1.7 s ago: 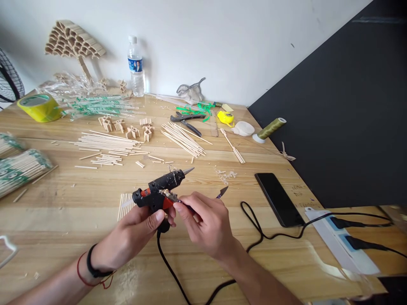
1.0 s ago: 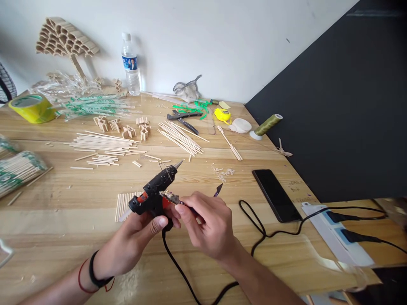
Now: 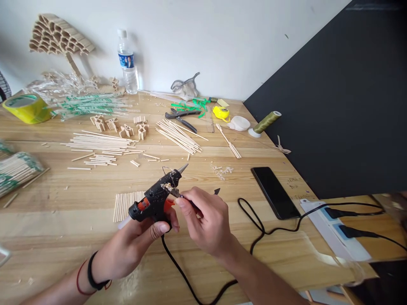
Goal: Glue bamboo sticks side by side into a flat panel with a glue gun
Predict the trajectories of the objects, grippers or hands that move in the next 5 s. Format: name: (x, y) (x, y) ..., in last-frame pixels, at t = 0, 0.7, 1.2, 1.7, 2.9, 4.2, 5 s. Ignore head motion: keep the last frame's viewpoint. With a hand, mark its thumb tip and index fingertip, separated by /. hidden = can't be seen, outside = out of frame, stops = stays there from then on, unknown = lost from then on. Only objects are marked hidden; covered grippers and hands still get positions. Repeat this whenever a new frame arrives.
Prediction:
black glue gun with orange trigger: (155, 200) (157, 201) (153, 197) (155, 197) (147, 187) (144, 189) (144, 189)
slim craft knife: (182, 197) (183, 200) (174, 206) (174, 204) (189, 197) (181, 195) (184, 195)
left hand: (168, 221)/(174, 225) (169, 224)/(175, 226) (168, 218)/(176, 215) (169, 221)/(177, 217) (156, 204)/(166, 215) (150, 207)/(155, 216) (150, 208)/(147, 222)
right hand: (181, 198)/(180, 215) (179, 198)/(180, 218) (172, 207)/(172, 219) (172, 204)/(172, 219) (185, 197)/(182, 204) (178, 195)/(175, 201) (180, 195)/(177, 204)

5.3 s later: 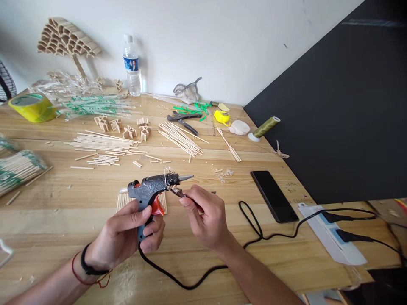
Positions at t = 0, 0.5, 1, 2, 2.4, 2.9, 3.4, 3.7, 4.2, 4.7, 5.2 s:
black glue gun with orange trigger: (149, 189) (149, 189) (144, 186) (148, 189) (146, 189) (143, 183) (148, 192) (152, 193) (153, 194) (146, 190) (145, 181)
slim craft knife: (187, 197) (189, 196) (193, 192) (194, 188) (187, 192) (197, 188) (179, 199) (180, 198) (186, 197) (193, 191) (183, 194)
left hand: (154, 207)/(149, 226) (153, 207)/(150, 223) (151, 200)/(154, 210) (153, 203)/(157, 218) (153, 203)/(152, 222) (152, 196)/(153, 206) (162, 216)/(150, 221) (164, 216)/(151, 227) (156, 224)/(145, 230) (151, 213)/(141, 223) (161, 202)/(151, 213)
right hand: (183, 196)/(180, 206) (184, 195)/(181, 203) (189, 190)/(186, 198) (191, 188)/(188, 201) (185, 193)/(184, 206) (193, 189)/(188, 198) (176, 199)/(173, 204) (177, 198)/(174, 205) (182, 196)/(179, 204) (188, 191)/(183, 196) (179, 195)/(176, 200)

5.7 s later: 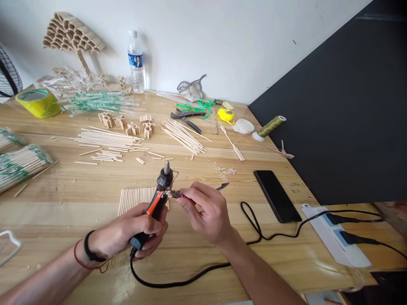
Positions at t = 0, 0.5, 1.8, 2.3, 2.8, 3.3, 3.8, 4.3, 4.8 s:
black glue gun with orange trigger: (160, 195) (160, 189) (164, 190) (169, 195) (170, 209) (159, 193) (168, 188) (169, 196) (168, 197)
slim craft knife: (183, 196) (189, 189) (190, 188) (201, 184) (192, 190) (200, 183) (197, 181) (195, 187) (195, 185)
left hand: (163, 227)/(155, 228) (165, 214)/(156, 232) (166, 214)/(152, 229) (162, 222)/(155, 237) (161, 237)/(139, 257) (169, 225)/(154, 232) (163, 197)/(157, 210) (162, 202)/(162, 214) (163, 205)/(157, 219)
right hand: (180, 196)/(177, 201) (186, 191)/(181, 196) (188, 187)/(183, 191) (196, 185)/(189, 189) (189, 189)/(184, 195) (197, 183)/(191, 188) (194, 182)/(191, 187) (192, 186)/(190, 191) (192, 185)/(190, 191)

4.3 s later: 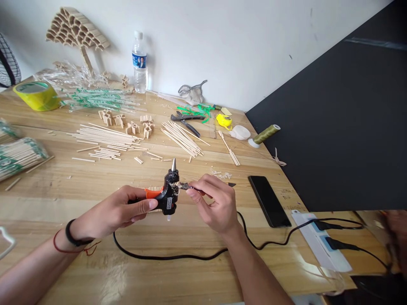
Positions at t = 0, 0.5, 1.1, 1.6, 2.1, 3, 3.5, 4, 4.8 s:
black glue gun with orange trigger: (167, 196) (166, 197) (165, 192) (166, 194) (169, 197) (179, 231) stops
slim craft knife: (193, 188) (192, 186) (192, 186) (192, 187) (193, 185) (206, 170) (207, 166) (205, 165) (202, 166)
left hand: (160, 201)/(158, 214) (160, 205)/(153, 218) (159, 196)/(161, 207) (160, 201)/(164, 206) (163, 205)/(165, 212) (174, 245)/(167, 246) (166, 242)/(165, 242) (166, 219)/(153, 235) (118, 173)/(127, 176)
right hand: (189, 187)/(188, 192) (189, 186)/(187, 192) (189, 185)/(187, 191) (188, 186)/(186, 193) (191, 185)/(187, 191) (203, 170)/(198, 168) (207, 166)/(199, 161) (206, 166)/(198, 160) (204, 169)/(197, 161)

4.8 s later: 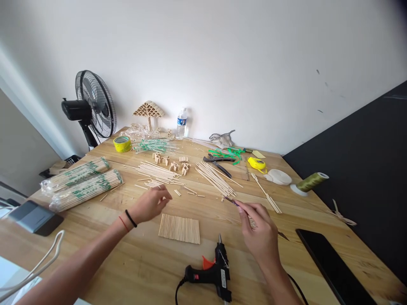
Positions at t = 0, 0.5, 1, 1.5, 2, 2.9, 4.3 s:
left hand: (167, 199)/(172, 202) (176, 191)/(177, 193) (191, 188)/(191, 181) (193, 189)/(194, 182) (198, 187)/(197, 186) (175, 176)/(175, 176) (178, 190)/(180, 193)
right hand: (240, 208)/(233, 200) (242, 205)/(237, 204) (246, 203)/(241, 202) (247, 203)/(240, 202) (247, 204)/(241, 202) (242, 205)/(237, 204) (239, 206)/(233, 205)

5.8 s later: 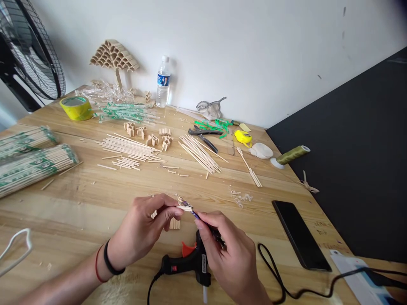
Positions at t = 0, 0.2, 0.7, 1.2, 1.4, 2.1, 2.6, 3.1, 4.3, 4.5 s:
slim craft knife: (196, 216) (196, 217) (195, 221) (195, 221) (194, 221) (195, 220) (197, 218) (197, 214) (201, 209) (206, 204)
short flat bamboo piece: (185, 208) (185, 209) (184, 212) (184, 213) (182, 212) (181, 209) (179, 205) (175, 201) stops
left hand: (185, 209)/(181, 220) (183, 209)/(180, 221) (180, 210)/(175, 225) (176, 210)/(172, 226) (174, 209)/(171, 223) (173, 206)/(168, 223) (174, 203)/(169, 219) (170, 201)/(165, 216) (174, 207)/(172, 216) (172, 207)/(170, 217)
right hand: (201, 222)/(195, 220) (201, 223)/(195, 224) (200, 227)/(194, 228) (201, 227)/(194, 230) (202, 229)/(194, 230) (204, 228)/(196, 229) (208, 225)/(197, 222) (208, 219)/(196, 216) (212, 214)/(199, 210) (217, 209)/(207, 208)

